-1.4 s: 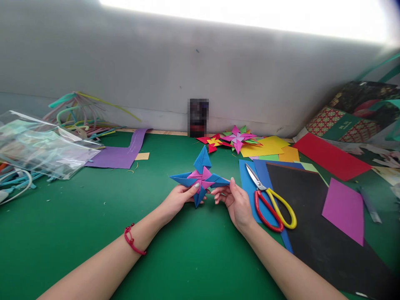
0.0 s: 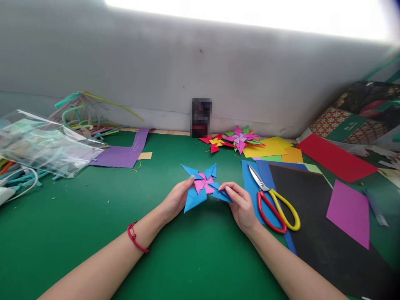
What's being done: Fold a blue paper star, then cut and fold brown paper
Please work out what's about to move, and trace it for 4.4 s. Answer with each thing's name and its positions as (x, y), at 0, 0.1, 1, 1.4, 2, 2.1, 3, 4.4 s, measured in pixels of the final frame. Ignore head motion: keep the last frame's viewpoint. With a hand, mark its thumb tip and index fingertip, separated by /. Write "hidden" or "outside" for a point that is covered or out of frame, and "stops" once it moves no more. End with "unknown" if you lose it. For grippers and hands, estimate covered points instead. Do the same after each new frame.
left hand: (194, 176)/(207, 179) (201, 183)/(207, 182) (207, 189)/(211, 195) (206, 191)/(212, 194) (210, 195)/(211, 192) (209, 194)/(211, 192) (206, 190)/(207, 189) (203, 188)/(211, 187)
right hand: (228, 187)/(223, 189) (228, 187)/(222, 189) (218, 190)/(219, 194) (218, 192)/(219, 196) (216, 193)/(217, 198) (216, 192)/(217, 198) (217, 191)/(216, 201) (233, 185)/(225, 183)

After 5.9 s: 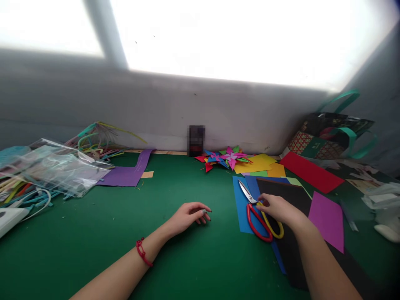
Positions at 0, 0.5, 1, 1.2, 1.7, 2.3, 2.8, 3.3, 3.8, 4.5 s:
red and yellow handled scissors: (258, 212) (262, 213) (284, 214) (282, 212) (286, 204) (286, 196) (286, 203) (304, 221) stops
black paper sheet: (294, 238) (294, 238) (294, 238) (294, 238) (294, 238) (294, 229) (228, 205) (237, 212) (234, 209) (234, 209)
brown paper sheet: hidden hidden hidden hidden (370, 275) (311, 239) (268, 213) (269, 215) (267, 209) (270, 205)
dark blue and purple paper sheets: (255, 192) (255, 192) (255, 192) (255, 192) (255, 192) (265, 183) (196, 167) (200, 171) (276, 203) (283, 202)
left hand: (205, 211)/(211, 212) (208, 209)/(212, 208) (260, 214)/(258, 209) (264, 206)/(261, 201) (270, 207)/(267, 202) (281, 211)/(267, 193) (211, 199)/(197, 183) (207, 204)/(197, 190) (210, 208)/(208, 200) (209, 209)/(206, 204)
right hand: (257, 204)/(257, 201) (261, 208)/(264, 208) (280, 207)/(284, 210) (277, 206)/(284, 208) (282, 198)/(286, 203) (285, 190)/(286, 194) (286, 196)/(289, 199) (280, 181)/(263, 192) (265, 184)/(271, 190) (273, 178)/(273, 181)

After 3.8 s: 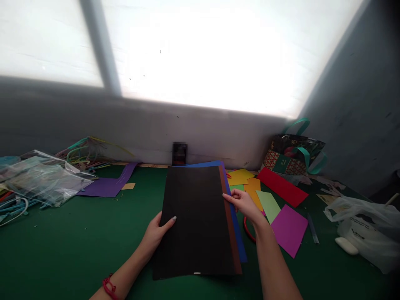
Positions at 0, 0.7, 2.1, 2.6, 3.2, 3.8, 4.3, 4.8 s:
red and yellow handled scissors: (248, 228) (248, 228) (248, 228) (248, 228) (252, 225) (256, 222) (253, 216) (295, 211)
black paper sheet: (194, 217) (194, 217) (176, 205) (155, 211) (149, 216) stops
brown paper sheet: (230, 219) (233, 216) (211, 215) (183, 222) stops
dark blue and purple paper sheets: (235, 212) (241, 211) (235, 189) (260, 176) (243, 184) (198, 221) (212, 229) (252, 224)
left hand: (175, 216)/(176, 210) (175, 218)/(176, 214) (156, 206)/(156, 199) (138, 210)/(134, 208) (151, 210)/(151, 196) (174, 226)/(177, 211) (189, 230)/(189, 216) (237, 225)/(230, 216)
right hand: (225, 195)/(232, 201) (232, 189)/(234, 192) (256, 182)/(253, 183) (282, 186)/(280, 187) (269, 182)/(267, 183) (246, 204)/(247, 205) (254, 227)/(260, 212) (287, 222)/(298, 213)

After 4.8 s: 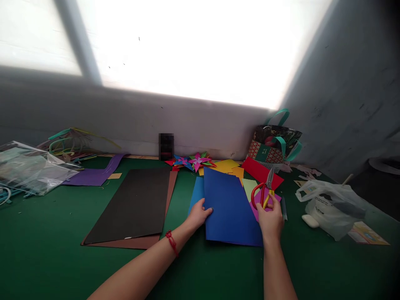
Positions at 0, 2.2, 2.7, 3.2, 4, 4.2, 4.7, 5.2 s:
red and yellow handled scissors: (264, 192) (232, 200) stops
black paper sheet: (138, 202) (138, 202) (138, 202) (138, 202) (144, 203) (149, 204) (151, 207) (145, 213)
brown paper sheet: (164, 210) (164, 210) (164, 210) (164, 210) (127, 244) (123, 247) (114, 253) (110, 237)
right hand: (258, 202)/(269, 195) (254, 205)/(259, 201) (252, 202)/(253, 193) (168, 200)/(168, 194) (169, 202)/(165, 199) (179, 202)/(175, 199) (179, 203)/(180, 196) (174, 195)/(177, 189)

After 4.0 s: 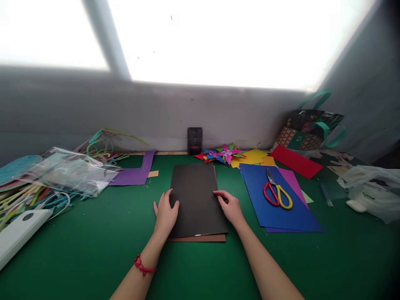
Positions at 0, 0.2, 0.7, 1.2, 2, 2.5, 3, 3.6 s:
blue paper star with pink center: (212, 155) (212, 155) (212, 155) (212, 155) (214, 153) (233, 150) stops
black paper sheet: (196, 198) (201, 199) (205, 201) (202, 208) (202, 206) (202, 207) (203, 208) (203, 201)
brown paper sheet: (201, 238) (204, 242) (209, 250) (221, 239) stops
left hand: (176, 200)/(173, 190) (178, 201)/(174, 189) (186, 207)/(182, 191) (180, 201)/(178, 194) (177, 199)/(176, 191) (178, 199)/(177, 191) (179, 199)/(178, 191) (179, 194)/(179, 188)
right hand: (221, 197)/(214, 193) (230, 195)/(224, 193) (229, 197)/(227, 189) (226, 190)/(225, 184) (215, 152)/(207, 154) (228, 172)/(225, 170) (235, 189)/(240, 180) (235, 186)/(228, 189)

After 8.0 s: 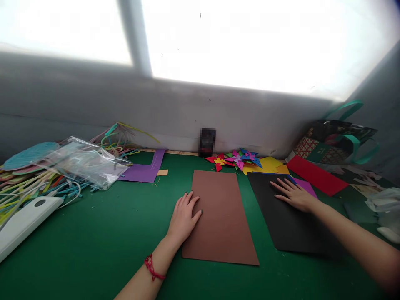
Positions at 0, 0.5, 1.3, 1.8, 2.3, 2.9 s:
brown paper sheet: (218, 214) (217, 214) (230, 194) (234, 190) (225, 164) (218, 181)
left hand: (200, 210)/(199, 197) (199, 209)/(200, 198) (213, 232)/(223, 221) (215, 230)/(210, 206) (192, 196)/(194, 190) (194, 197)/(194, 186)
right hand: (277, 196)/(272, 182) (238, 202)/(237, 190) (253, 196)/(258, 186) (256, 196)/(256, 191) (254, 198)/(250, 187) (262, 222)/(238, 198)

